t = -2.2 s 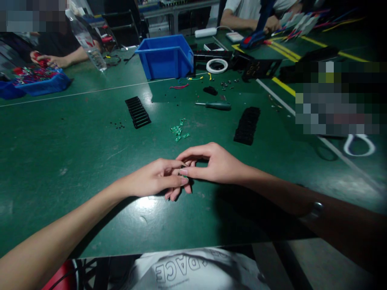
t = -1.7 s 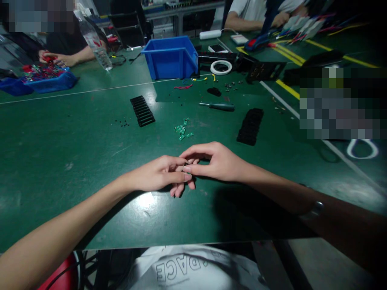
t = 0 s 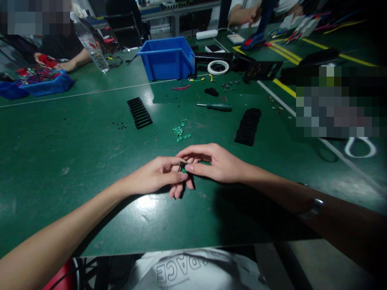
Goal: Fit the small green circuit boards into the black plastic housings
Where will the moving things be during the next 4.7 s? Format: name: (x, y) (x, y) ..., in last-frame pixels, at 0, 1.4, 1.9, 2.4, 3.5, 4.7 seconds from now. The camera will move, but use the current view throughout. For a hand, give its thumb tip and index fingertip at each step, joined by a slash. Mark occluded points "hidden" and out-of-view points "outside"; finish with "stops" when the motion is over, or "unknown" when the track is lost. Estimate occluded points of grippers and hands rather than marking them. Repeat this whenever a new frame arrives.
small green circuit board: (184, 171) (183, 173) (183, 170) (183, 164) (182, 172) (180, 163)
left hand: (190, 176)/(194, 182) (188, 182)/(197, 172) (188, 178)/(186, 165) (186, 171)/(191, 165) (185, 177)/(195, 168) (184, 169)/(190, 171)
right hand: (186, 170)/(177, 161) (186, 173)/(175, 160) (186, 171)/(173, 151) (185, 169)/(179, 159) (184, 175)/(171, 164) (182, 166)/(170, 158)

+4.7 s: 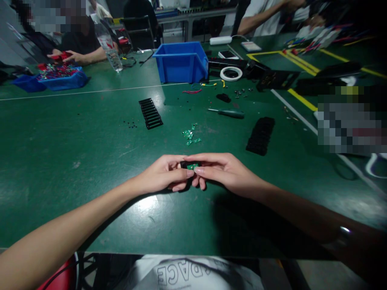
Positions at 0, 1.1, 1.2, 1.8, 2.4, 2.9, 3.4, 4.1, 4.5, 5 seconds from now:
small green circuit board: (192, 168) (193, 160) (193, 160) (193, 165) (193, 166) (193, 165) (194, 163) (196, 160) (196, 163) (193, 164)
left hand: (196, 174)/(201, 176) (193, 165)/(199, 156) (193, 165)/(199, 156) (193, 167)/(189, 165) (193, 169)/(190, 168) (194, 169)/(190, 167) (193, 166)/(190, 165) (199, 170)/(191, 170) (198, 179)/(190, 170) (194, 179)/(197, 161)
right hand: (194, 171)/(181, 161) (194, 165)/(184, 153) (195, 164)/(183, 153) (194, 170)/(183, 158) (193, 171)/(181, 159) (194, 170)/(181, 161) (194, 168)/(182, 159) (197, 158)/(195, 155) (198, 160)/(188, 155) (196, 162)/(190, 158)

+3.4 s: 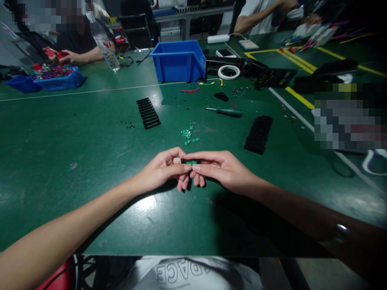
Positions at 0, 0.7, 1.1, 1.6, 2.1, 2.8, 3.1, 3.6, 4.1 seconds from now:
black plastic housing: (190, 162) (191, 161) (192, 165) (194, 166) (194, 167) (193, 168) (194, 167) (194, 169) (195, 173)
small green circuit board: (192, 163) (193, 160) (194, 162) (191, 164) (190, 164) (189, 165) (189, 165) (189, 166) (193, 171)
left hand: (191, 166)/(188, 165) (196, 170)/(189, 169) (196, 178)/(188, 170) (191, 179)/(195, 161) (189, 175)/(193, 163) (188, 174)/(191, 163) (189, 173)/(191, 163) (188, 175)/(189, 166) (190, 181)/(192, 173)
right hand: (191, 168)/(180, 158) (195, 158)/(193, 155) (195, 160)/(186, 155) (194, 161)/(188, 157) (193, 161)/(188, 158) (191, 162)/(187, 159) (192, 160)/(188, 158) (192, 163)/(189, 159) (190, 168)/(190, 163)

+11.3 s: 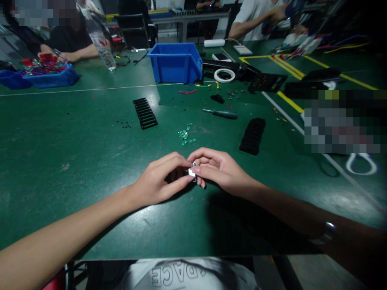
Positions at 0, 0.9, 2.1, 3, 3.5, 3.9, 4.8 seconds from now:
black plastic housing: (193, 173) (192, 171) (190, 176) (191, 173) (192, 174) (191, 173) (186, 163)
small green circuit board: (192, 172) (192, 168) (190, 174) (190, 172) (191, 172) (191, 170) (188, 164)
left hand: (191, 181)/(195, 169) (192, 167)/(187, 173) (194, 182)/(186, 179) (194, 176)/(188, 177) (195, 174)/(190, 175) (195, 174)/(190, 174) (194, 169)/(182, 168)
right hand: (190, 169)/(188, 163) (192, 165)/(189, 159) (192, 177)/(185, 169) (191, 173)/(185, 166) (192, 166)/(183, 165) (193, 166)/(183, 163) (192, 173)/(187, 162)

